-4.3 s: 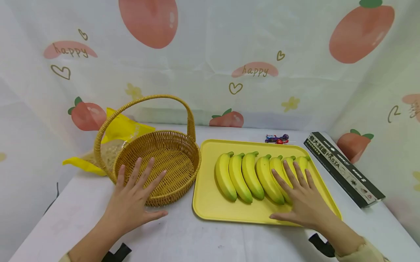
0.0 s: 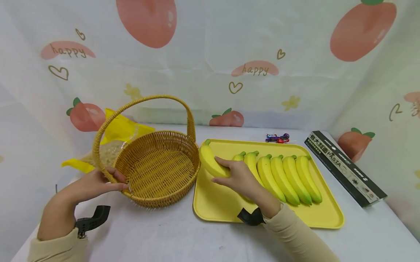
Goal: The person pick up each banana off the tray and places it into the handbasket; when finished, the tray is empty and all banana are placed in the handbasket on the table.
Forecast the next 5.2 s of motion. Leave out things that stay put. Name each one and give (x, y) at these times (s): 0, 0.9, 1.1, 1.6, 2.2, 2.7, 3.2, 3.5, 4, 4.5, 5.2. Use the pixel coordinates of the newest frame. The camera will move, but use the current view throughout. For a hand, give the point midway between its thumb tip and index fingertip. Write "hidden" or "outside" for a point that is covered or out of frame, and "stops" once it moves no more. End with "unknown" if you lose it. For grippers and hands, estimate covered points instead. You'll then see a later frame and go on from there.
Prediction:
yellow banana: (211, 162) (161, 166) (153, 164) (139, 173) (135, 181) stops
yellow banana: (238, 162) (238, 162) (238, 162) (238, 162) (238, 162) (238, 162) (238, 162) (238, 162) (238, 162) (238, 162) (238, 182)
right hand: (210, 169) (161, 176) (153, 175) (133, 178) (132, 180) (131, 179) (143, 176) (159, 174) (195, 175) (222, 175) (232, 173)

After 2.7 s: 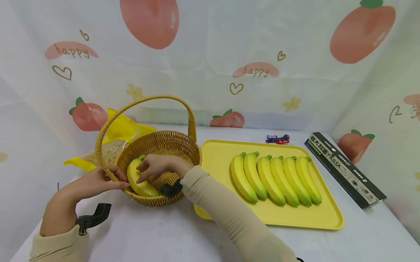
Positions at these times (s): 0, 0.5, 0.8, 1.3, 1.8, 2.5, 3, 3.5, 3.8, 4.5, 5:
yellow banana: (240, 178) (240, 178) (240, 178) (240, 178) (240, 178) (237, 179) (233, 177) (230, 176) (229, 175) (223, 165) (205, 159)
right hand: (133, 178) (144, 174) (160, 173) (195, 174) (222, 175) (232, 173) (233, 178) (230, 180) (231, 179) (223, 170) (207, 165)

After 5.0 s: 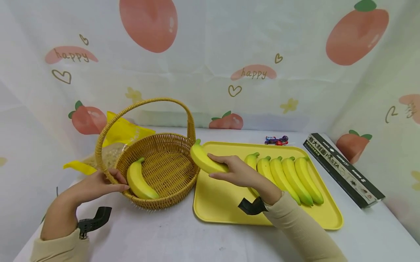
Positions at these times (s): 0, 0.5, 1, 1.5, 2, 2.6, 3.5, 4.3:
yellow banana: (204, 160) (181, 162) (160, 168) (153, 170) (151, 179) stops
right hand: (206, 166) (181, 166) (158, 174) (151, 175) (153, 179) (151, 175) (178, 169) (233, 166)

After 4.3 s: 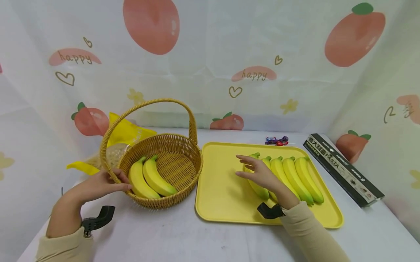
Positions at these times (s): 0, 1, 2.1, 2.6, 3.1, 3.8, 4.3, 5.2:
yellow banana: (253, 180) (241, 173) (230, 168) (228, 162) (217, 159) (187, 157) (171, 159) (166, 168)
right hand: (234, 165) (237, 171) (232, 174) (230, 168) (220, 167) (188, 162) (169, 162) (167, 172)

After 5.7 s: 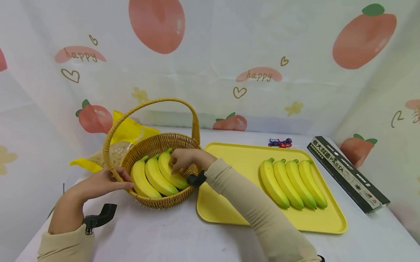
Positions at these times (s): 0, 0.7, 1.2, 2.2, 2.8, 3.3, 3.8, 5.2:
yellow banana: (271, 183) (271, 183) (271, 183) (271, 183) (271, 183) (271, 188) (267, 185) (258, 180)
right hand: (166, 170) (177, 169) (192, 168) (253, 167) (265, 169) (262, 173) (258, 179) (252, 179)

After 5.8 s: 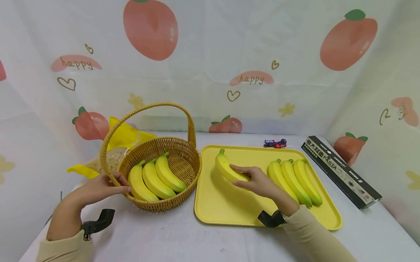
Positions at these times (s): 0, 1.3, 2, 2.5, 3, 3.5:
yellow banana: (228, 168) (163, 168) (137, 174) (133, 183) stops
left hand: (126, 190) (126, 188) (126, 176) (127, 176) (127, 178) (129, 179)
right hand: (229, 176) (163, 172) (135, 176) (130, 180) (131, 183) (158, 176)

